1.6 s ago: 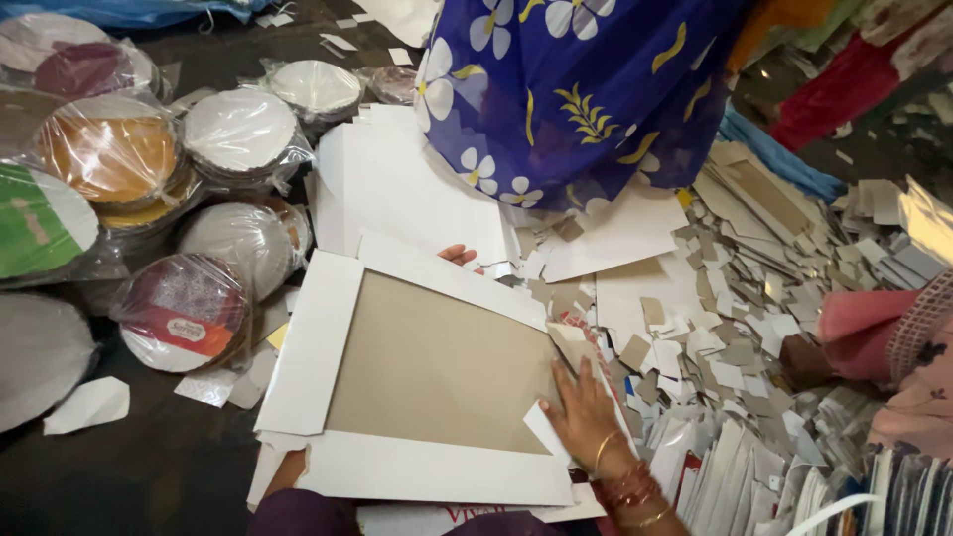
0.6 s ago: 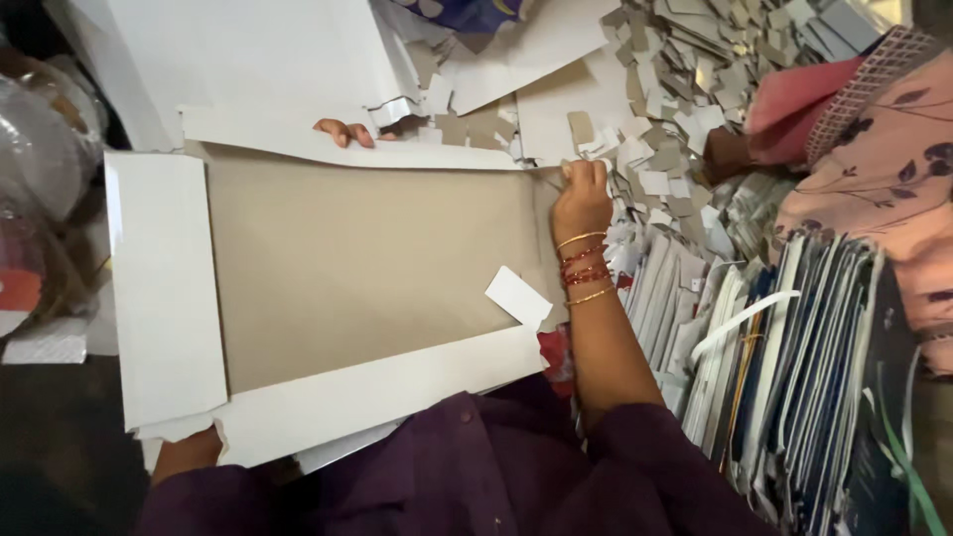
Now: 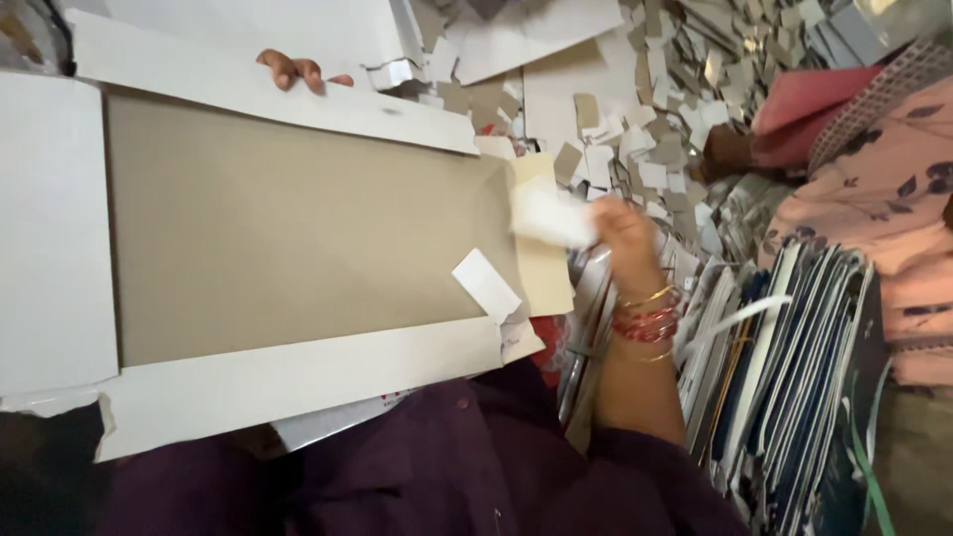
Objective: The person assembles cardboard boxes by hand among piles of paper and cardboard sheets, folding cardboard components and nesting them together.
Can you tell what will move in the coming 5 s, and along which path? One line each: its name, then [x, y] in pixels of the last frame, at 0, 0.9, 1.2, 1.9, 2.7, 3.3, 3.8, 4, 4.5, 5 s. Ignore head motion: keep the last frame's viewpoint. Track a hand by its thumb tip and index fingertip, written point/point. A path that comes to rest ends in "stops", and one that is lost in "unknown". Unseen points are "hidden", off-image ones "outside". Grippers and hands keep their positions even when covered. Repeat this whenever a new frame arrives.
white cardboard box with brown inside: [298, 238] [381, 188] [373, 228] [366, 249] [359, 207] [408, 156] [460, 253] [454, 254] [434, 241] [381, 224]
left hand: [393, 119]/[411, 101] [287, 117]/[309, 99] [225, 81]/[279, 109] [155, 4]/outside [218, 84]/[264, 58] [275, 47]/[332, 55] [281, 228]/[279, 211] [257, 271]/[273, 223] [233, 261]/[213, 250] [145, 228]/[133, 209]
right hand: [591, 213]/[580, 216] [659, 211]/[651, 205] [658, 225]/[653, 212] [656, 235]/[695, 220] [555, 279]/[531, 267] [568, 283]/[573, 248] [465, 355]/[447, 344] [466, 357]/[443, 351] [454, 346]/[441, 336] [428, 329]/[417, 330]

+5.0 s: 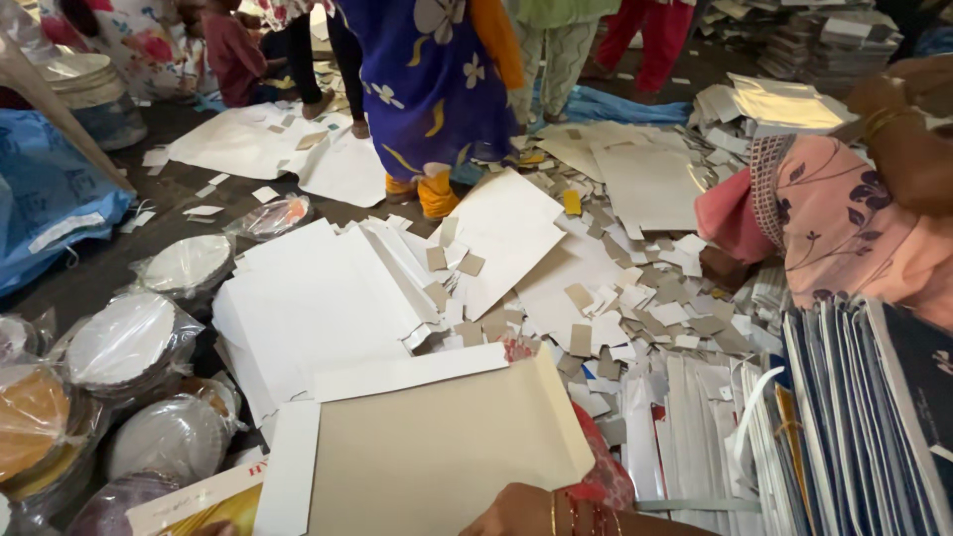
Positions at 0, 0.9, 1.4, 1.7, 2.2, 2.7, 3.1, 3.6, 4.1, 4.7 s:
white cardboard box with brown inside: [424, 454] [440, 376] [353, 532] [325, 528] [354, 527] [361, 485] [354, 510] [351, 499] [348, 490] [349, 522]
left hand: [244, 527]/[237, 516] [35, 144]/[35, 132] outside/[341, 520] outside/[389, 478] outside/[415, 477] [327, 467]/[281, 432] [198, 446]/[157, 457] [158, 445]/[176, 446] [193, 457]/[210, 454] [193, 460]/[206, 449]
right hand: outside [482, 466]/[461, 463] outside outside [402, 412]/[358, 369] [404, 349]/[404, 348] [399, 348]/[405, 356] [392, 364]/[386, 363] [400, 348]/[400, 350] [345, 439]/[331, 421]

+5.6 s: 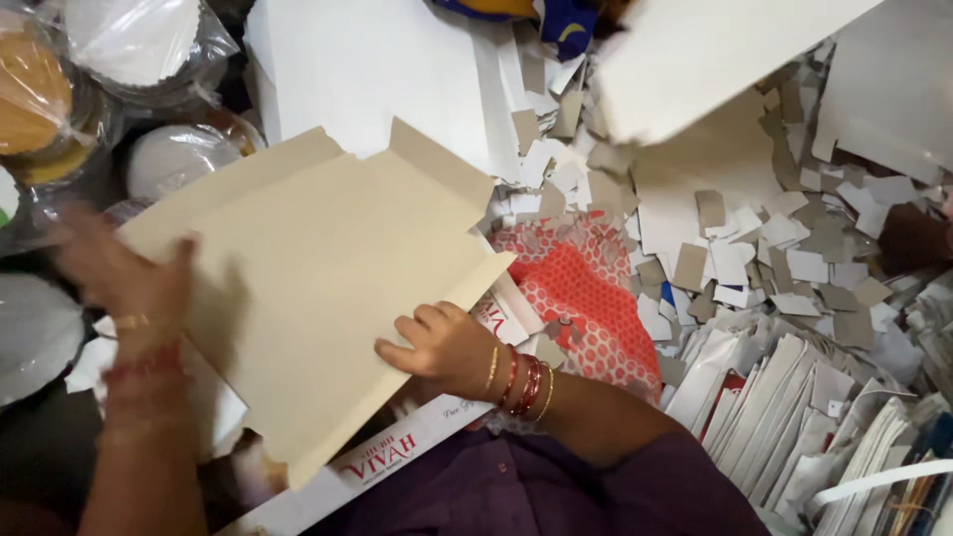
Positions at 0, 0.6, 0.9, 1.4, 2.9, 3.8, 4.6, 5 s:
white cardboard box with brown inside: [313, 283] [350, 254] [296, 247] [584, 69] [369, 107] [375, 84] [359, 97] [359, 97]
printed Vivah gift box: [387, 439] [387, 439] [387, 439] [387, 439] [387, 439] [387, 439] [387, 439] [390, 402]
left hand: [188, 248]/[147, 227] [259, 390]/[219, 335] [226, 338]/[220, 358] [285, 131]/[184, 87] [261, 180]/[260, 193] [349, 185]/[350, 205] [380, 245]/[354, 183] [428, 223]/[406, 219]
right hand: [408, 361]/[385, 346] [484, 247]/[494, 216] [496, 223]/[496, 193] [670, 153]/[650, 160] [464, 252]/[462, 205] [433, 235]/[436, 184] [427, 287]/[420, 251] [522, 209]/[521, 160]

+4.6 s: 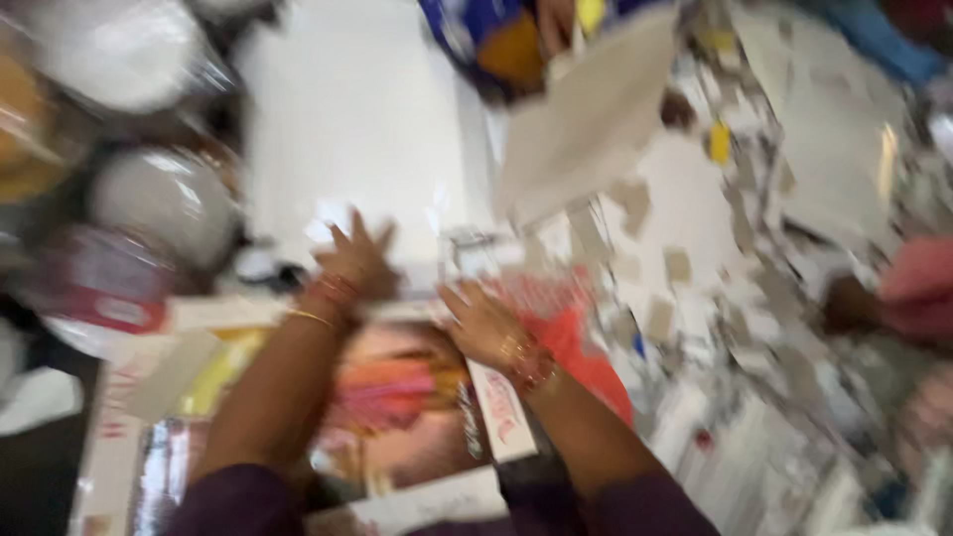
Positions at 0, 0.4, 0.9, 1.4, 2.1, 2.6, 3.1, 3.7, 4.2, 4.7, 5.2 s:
printed Vivah gift box: [335, 409] [413, 406] [422, 435] [517, 368] [486, 345] [457, 372] [437, 398] [258, 374] stops
plain white flattened box: [685, 223] [685, 223] [685, 223] [685, 223] [814, 56] [764, 212] [781, 228] [501, 391] [501, 373] [457, 363] [451, 373]
left hand: [407, 282]/[390, 222] [454, 266]/[434, 260] [493, 322]/[473, 290] [505, 305]/[493, 272] [502, 302]/[487, 274] [502, 305]/[489, 277] [505, 311]/[495, 286] [422, 308]/[439, 276] [403, 310]/[415, 292] [348, 320]/[346, 280] [329, 352]/[315, 290]
right hand: [447, 327]/[443, 292] [544, 260]/[547, 213] [639, 349]/[637, 337] [704, 308]/[722, 299] [698, 277]/[708, 260] [899, 314]/[893, 294] outside [632, 502]/[613, 492] [527, 368]/[526, 326] [530, 354]/[530, 311] [508, 400]/[488, 350]

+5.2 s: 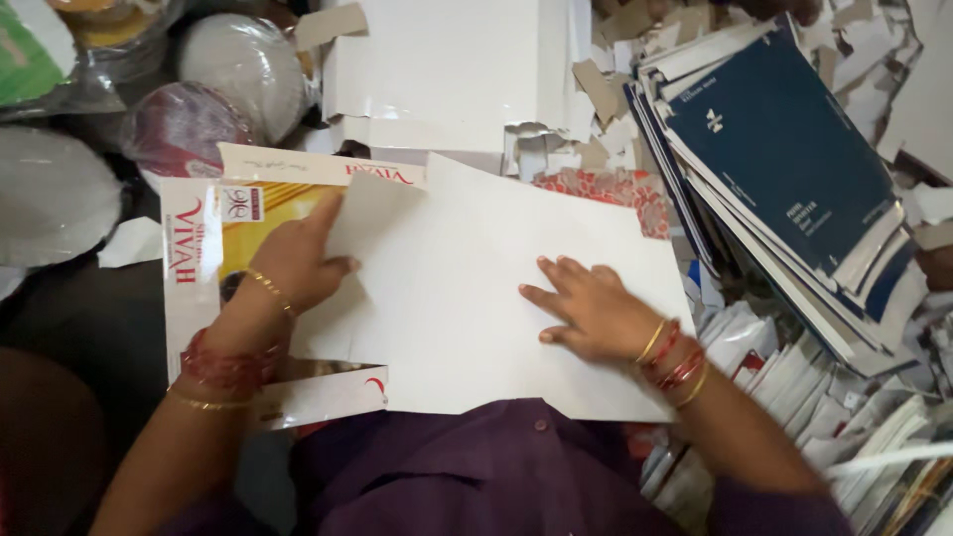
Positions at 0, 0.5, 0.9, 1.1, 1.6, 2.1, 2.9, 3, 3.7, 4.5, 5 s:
plain white flattened box: [491, 298] [507, 305] [508, 327] [508, 319] [494, 317] [513, 305] [514, 318] [513, 318] [510, 314] [514, 313] [508, 324]
bunch of flattened navy boxes: [782, 179] [782, 179] [782, 179] [782, 179] [782, 179] [782, 179] [782, 179] [782, 179] [764, 243] [759, 261] [747, 287]
left hand: [351, 265]/[338, 196] [343, 263]/[297, 178] [487, 204]/[483, 185] [510, 195]/[501, 173] [526, 222]/[514, 209] [526, 213]/[517, 200] [523, 219]/[511, 210] [522, 219]/[510, 210] [517, 219]/[504, 214] [517, 224]/[503, 216] [522, 222]/[511, 212]
right hand: [536, 332]/[518, 280] [466, 255]/[476, 209] [446, 279]/[454, 235] [445, 297]/[452, 259] [715, 49]/[731, 29] [715, 203]/[724, 200] [701, 211]/[690, 210] [709, 210]/[704, 206] [726, 220]/[712, 213] [703, 197]/[690, 187] [649, 192]/[708, 144]

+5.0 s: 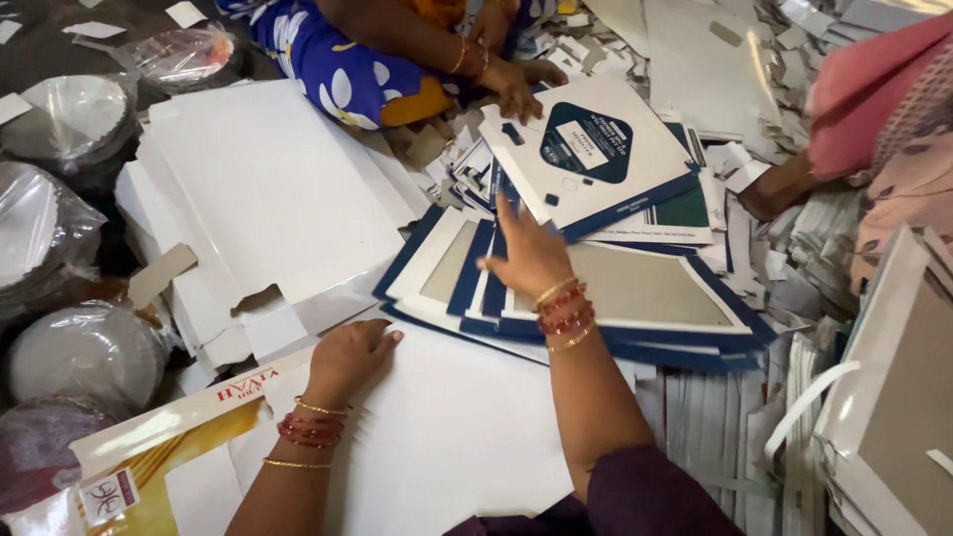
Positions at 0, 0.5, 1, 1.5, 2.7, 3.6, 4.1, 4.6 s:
plain white flattened box: [432, 432] [421, 434] [404, 449] [420, 443] [449, 413] [394, 491] stops
bunch of flattened navy boxes: [573, 298] [566, 285] [478, 258] [577, 135] [558, 217] stops
navy-edged flat cardboard box: [618, 286] [618, 275] hidden hidden [613, 183] [444, 285] [452, 296] [453, 304]
left hand: [399, 333]/[388, 329] [400, 333]/[390, 328] [439, 361]/[437, 327] [456, 372]/[456, 342] [453, 364]/[458, 332] [400, 327]/[387, 285] [376, 317]/[367, 291] [381, 331]/[384, 312]
right hand: [481, 255]/[499, 199] [454, 320]/[446, 296] [632, 269]/[646, 252] [760, 176]/[745, 159] [636, 233]/[630, 234] [527, 419]/[511, 376] [481, 471]/[475, 416] [492, 432]/[492, 426]

